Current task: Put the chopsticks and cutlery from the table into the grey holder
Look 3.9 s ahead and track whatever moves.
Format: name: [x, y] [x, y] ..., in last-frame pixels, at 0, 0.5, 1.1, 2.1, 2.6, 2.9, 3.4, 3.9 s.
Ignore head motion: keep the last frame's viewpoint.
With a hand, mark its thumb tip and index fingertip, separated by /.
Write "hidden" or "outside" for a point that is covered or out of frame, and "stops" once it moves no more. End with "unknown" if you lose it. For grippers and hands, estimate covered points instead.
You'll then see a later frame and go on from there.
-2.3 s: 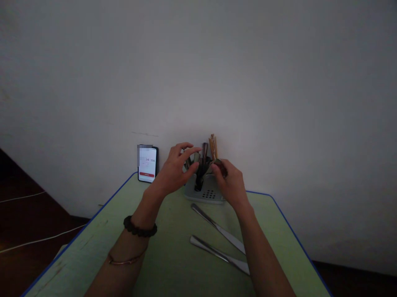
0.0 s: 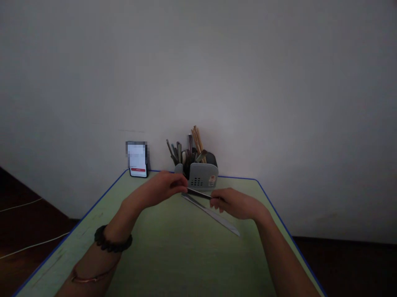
steel table knife: [210, 198] [226, 173] [219, 178] [221, 183] [228, 199] [218, 196] [231, 197] [245, 185]
steel table knife: [211, 214] [211, 214] [211, 214] [211, 214] [211, 214] [211, 214] [203, 213] [202, 193]
left hand: [188, 188]/[187, 189] [190, 180]/[191, 181] [188, 190]/[182, 197] [194, 201]/[190, 208] [194, 188]/[192, 194] [192, 198]/[192, 197] [188, 211]/[188, 210] [191, 202]/[189, 204]
right hand: [213, 200]/[212, 210] [224, 171]/[219, 174] [235, 165]/[230, 170] [232, 163]/[230, 173] [229, 203]/[236, 214] [218, 196]/[221, 208] [232, 197]/[237, 206] [246, 186]/[256, 199]

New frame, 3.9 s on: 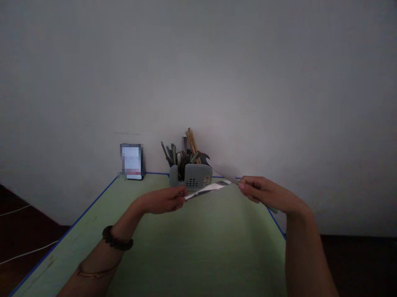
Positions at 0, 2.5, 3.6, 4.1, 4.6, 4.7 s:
steel table knife: [239, 184] [178, 152] hidden hidden hidden hidden
steel table knife: [197, 193] [173, 210] stops
left hand: [185, 202]/[183, 204] [172, 212]/[174, 204] [172, 155]/[163, 146] [173, 156]/[166, 143] [170, 189]/[171, 175] [170, 190]/[171, 176]
right hand: [237, 184]/[248, 197] [186, 141]/[184, 142] [200, 173]/[198, 163] [193, 209]/[189, 198] [176, 214]/[181, 186] [176, 214]/[181, 186]

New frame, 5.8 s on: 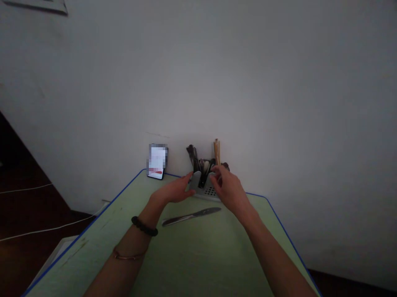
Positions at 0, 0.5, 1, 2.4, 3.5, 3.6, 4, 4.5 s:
steel table knife: [192, 215] [194, 229] [221, 221] [227, 212] [222, 203] [223, 202] [220, 204] [221, 204]
left hand: [195, 190]/[194, 171] [190, 194]/[191, 174] [196, 207]/[197, 196] [214, 213]/[213, 215] [206, 204]/[204, 196] [206, 201]/[204, 197] [201, 194]/[197, 198] [204, 198]/[199, 195]
right hand: [212, 177]/[210, 171] [199, 229]/[194, 225] [226, 222]/[220, 221] [233, 210]/[234, 208] [239, 203]/[237, 205] [240, 203]/[237, 200] [236, 204]/[230, 203] [234, 206]/[231, 203]

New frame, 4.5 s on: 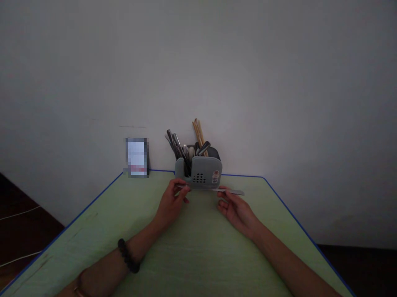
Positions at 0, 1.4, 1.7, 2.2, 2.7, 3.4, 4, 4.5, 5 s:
steel table knife: [211, 190] [226, 167] [224, 108] [194, 134] [192, 149] [189, 150] [192, 126] [185, 120] [191, 120]
left hand: [188, 185]/[185, 183] [180, 179]/[177, 172] [177, 179]/[174, 169] stops
right hand: [225, 188]/[222, 186] [250, 162]/[244, 166] [241, 89]/[233, 100] [194, 117]/[198, 118] [196, 128]/[198, 136] [193, 143]/[190, 141] [196, 103]/[199, 108] [186, 93]/[187, 100] [190, 95]/[192, 101]

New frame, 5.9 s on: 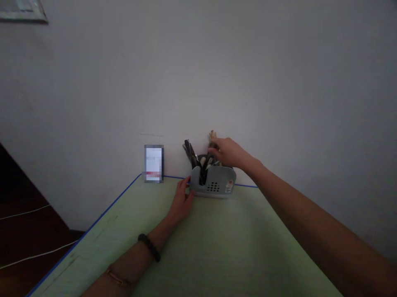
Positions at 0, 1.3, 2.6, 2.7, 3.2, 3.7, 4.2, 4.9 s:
left hand: [192, 190]/[191, 176] [206, 159]/[196, 151] [204, 156]/[197, 147] [203, 154]/[196, 146] [206, 160]/[194, 149] [206, 163]/[197, 156] [203, 166]/[197, 158] [209, 158]/[195, 141]
right hand: [210, 151]/[210, 151] [214, 169]/[211, 158] [211, 161]/[215, 148] [212, 158]/[215, 153] [217, 165]/[216, 161] [218, 174]/[223, 159] [223, 186]/[235, 173] [221, 164]/[224, 151]

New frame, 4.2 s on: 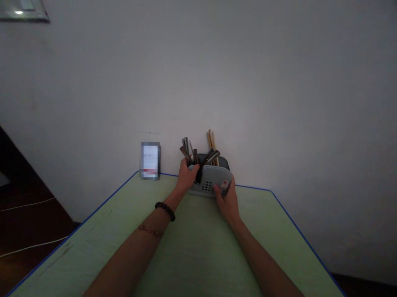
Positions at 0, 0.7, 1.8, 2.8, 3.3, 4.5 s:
grey cutlery holder: [209, 178] [206, 179] [205, 179] [205, 179] [208, 186] [249, 195]
bunch of steel cutlery: [189, 152] [187, 151] [188, 154] [187, 154] [190, 158] [226, 166]
left hand: [197, 164]/[192, 156] [203, 157]/[189, 139] [196, 175]/[186, 164] [196, 195]/[190, 172] [194, 201]/[192, 188] [252, 197]/[223, 157]
right hand: [216, 184]/[230, 172] [214, 163]/[218, 150] [214, 182]/[220, 174] [214, 183]/[220, 175] unknown

